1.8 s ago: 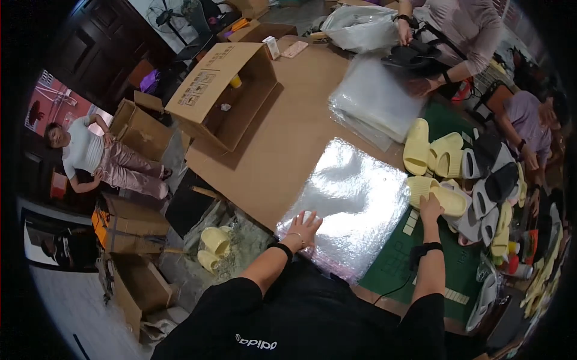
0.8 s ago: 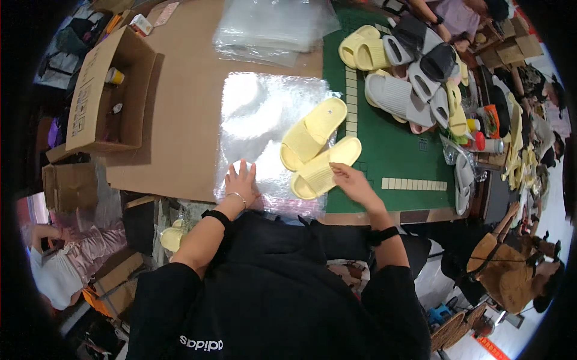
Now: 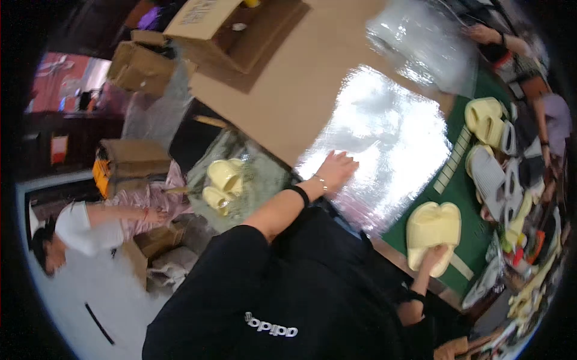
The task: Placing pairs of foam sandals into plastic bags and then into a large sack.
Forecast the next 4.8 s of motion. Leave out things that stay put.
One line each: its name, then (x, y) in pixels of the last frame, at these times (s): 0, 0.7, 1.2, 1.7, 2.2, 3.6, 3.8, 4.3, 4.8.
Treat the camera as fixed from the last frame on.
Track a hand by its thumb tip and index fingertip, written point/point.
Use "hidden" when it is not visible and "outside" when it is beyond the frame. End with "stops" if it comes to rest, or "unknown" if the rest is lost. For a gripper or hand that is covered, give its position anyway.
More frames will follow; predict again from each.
pair of yellow foam sandals: (433, 236) (405, 263) (386, 263) (384, 265) (376, 253) (308, 75) stops
pair of grey foam sandals: (489, 180) (489, 180) (489, 180) (489, 180) (489, 180) (489, 180) (490, 181) (505, 185) (423, 202)
clear plastic bag: (377, 148) (378, 149) (377, 150) (379, 153) (383, 156) (302, 85) stops
left hand: (350, 173)/(358, 163) (362, 171)/(367, 161) (351, 195)/(372, 180) (351, 200)/(369, 191) (374, 193)/(374, 192) (280, 146)/(292, 126) (314, 174)/(331, 154) (322, 180)/(340, 164) (325, 180)/(342, 164)
right hand: (435, 245)/(441, 241) (405, 266)/(422, 263) (386, 269)/(399, 264) (386, 271)/(398, 266) (383, 260)/(392, 253) (468, 171)/(475, 172) (480, 179)/(494, 190) (498, 214)/(504, 205) (412, 230)/(419, 220)

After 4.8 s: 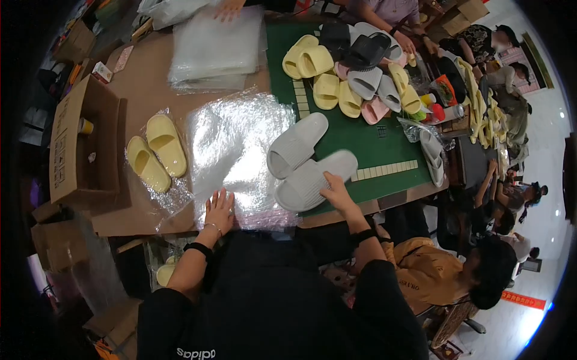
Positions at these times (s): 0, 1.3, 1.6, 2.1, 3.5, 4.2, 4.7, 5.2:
pair of grey foam sandals: (307, 164) (334, 191) (328, 209) (304, 240) (258, 156) (147, 163) (142, 144) (142, 149)
clear plastic bag: (243, 162) (242, 166) (243, 163) (242, 163) (250, 173) (151, 171) (143, 151) (145, 159)
left hand: (230, 217)/(231, 194) (242, 210)/(244, 195) (242, 192)/(245, 185) (254, 195)/(254, 184) (263, 254)/(271, 233) (194, 197)/(181, 174) (168, 191)/(171, 168) (232, 218)/(227, 196)
right hand: (321, 190)/(321, 178) (337, 194)/(346, 188) (337, 216)/(339, 205) (315, 241)/(313, 228) (260, 167)/(268, 162) (243, 197)/(247, 188) (330, 174)/(330, 173) (361, 102)/(360, 105)

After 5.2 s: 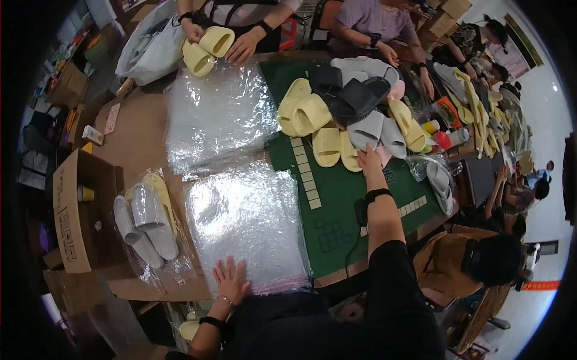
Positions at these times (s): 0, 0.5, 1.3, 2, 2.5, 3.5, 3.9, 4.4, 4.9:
pair of grey foam sandals: (377, 133) (393, 153) (333, 217) (329, 210) (336, 251) (319, 311) (307, 295) (284, 271) (190, 252)
clear plastic bag: (246, 231) (246, 231) (246, 231) (246, 231) (245, 237) (252, 243) (252, 248) (269, 266) (197, 277)
left hand: (246, 283)/(238, 263) (252, 280)/(244, 260) (253, 276)/(245, 255) (249, 287)/(240, 261) (241, 271)/(245, 261) (273, 256)/(274, 248) (276, 266)/(281, 250) (303, 308)/(308, 286) (253, 340)/(251, 321)
right hand: (364, 145)/(363, 148) (428, 160)/(425, 154) (377, 188)/(384, 181) (323, 216)/(340, 208) (348, 250)/(350, 237) (330, 310)/(329, 298) (315, 294)/(317, 278) (293, 270)/(296, 259) (204, 246)/(207, 232)

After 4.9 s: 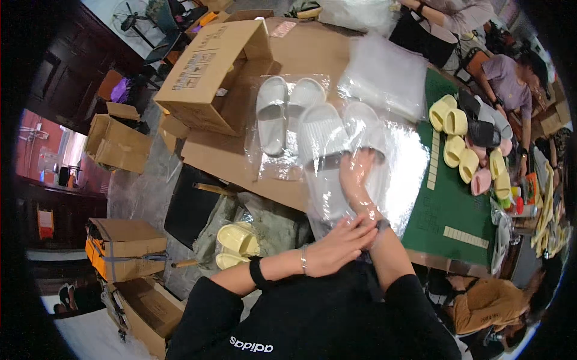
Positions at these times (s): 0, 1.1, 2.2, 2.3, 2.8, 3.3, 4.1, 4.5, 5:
pair of grey foam sandals: (341, 148) (278, 117) (273, 137) stops
pair of yellow foam sandals: (461, 157) (461, 157) (473, 193) (472, 199) (443, 222) (449, 223) (439, 199) (433, 205) (421, 251)
clear plastic bag: (343, 166) (292, 122) (297, 151) stops
left hand: (359, 250)/(374, 228) (285, 158)/(278, 142) (283, 183)/(274, 171) (286, 180)/(277, 167) (283, 183)/(273, 169) (284, 183)/(275, 169) (341, 221)/(354, 196) (339, 206)/(351, 196) (361, 201)/(368, 192)
right hand: (349, 154)/(359, 146) (434, 222)/(431, 221) (463, 241)/(467, 232) (473, 253)/(474, 242) (478, 196)/(484, 187) (445, 229)/(451, 232) (444, 203)/(446, 203) (431, 203)/(441, 205) (417, 259)/(422, 243)

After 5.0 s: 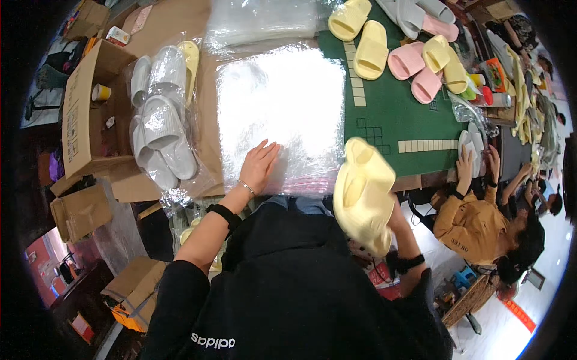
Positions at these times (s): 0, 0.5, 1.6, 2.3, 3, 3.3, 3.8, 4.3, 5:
pair of yellow foam sandals: (365, 194) (336, 198) (152, 109) stops
pair of yellow foam sandals: (361, 34) (361, 34) (361, 34) (361, 34) (362, 32) (416, 49) (413, 134) (382, 127) (386, 122)
clear plastic bag: (281, 121) (299, 136) (168, 124) (160, 119) stops
left hand: (274, 159)/(278, 146) (308, 186)/(316, 167) (153, 142)/(133, 129) (264, 173)/(255, 143) (266, 185)/(256, 155) unknown
right hand: (365, 203)/(367, 180) (336, 203)/(339, 186) (190, 198)/(189, 181) (349, 128)/(350, 128) (374, 69)/(377, 71) (463, 71)/(464, 67) (429, 81)/(430, 77) (378, 154)/(390, 151) (386, 122)/(390, 119)

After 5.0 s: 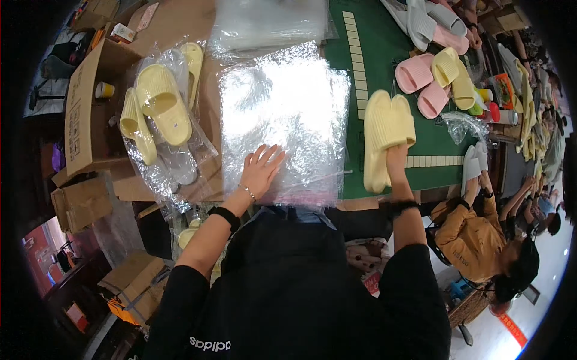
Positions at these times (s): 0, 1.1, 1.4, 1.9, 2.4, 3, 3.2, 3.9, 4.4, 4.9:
pair of yellow foam sandals: (388, 135) (320, 140) (241, 126) (140, 117) (131, 105) stops
pair of pink foam sandals: (423, 85) (423, 85) (423, 85) (423, 85) (423, 85) (423, 85) (423, 77) (394, 87) (371, 108) (376, 130)
clear plastic bag: (279, 128) (315, 164) (234, 153) (147, 138) (138, 114) (139, 119) stops
left hand: (277, 168)/(282, 152) (316, 245)/(335, 228) (262, 268)/(271, 247) (155, 138)/(130, 126) (146, 108)/(130, 107) (136, 143)/(119, 143) (133, 157)/(117, 156) (271, 189)/(271, 162) (264, 182)/(264, 158) (248, 178)/(252, 160)
right hand: (388, 134)/(392, 131) (325, 149)/(332, 145) (242, 128)/(250, 113) (185, 204)/(178, 190) (355, 165)/(356, 162) (430, 111)/(443, 102) (431, 101)/(446, 87) (413, 99)/(420, 90) (380, 125)/(379, 117) (394, 134)/(397, 125)

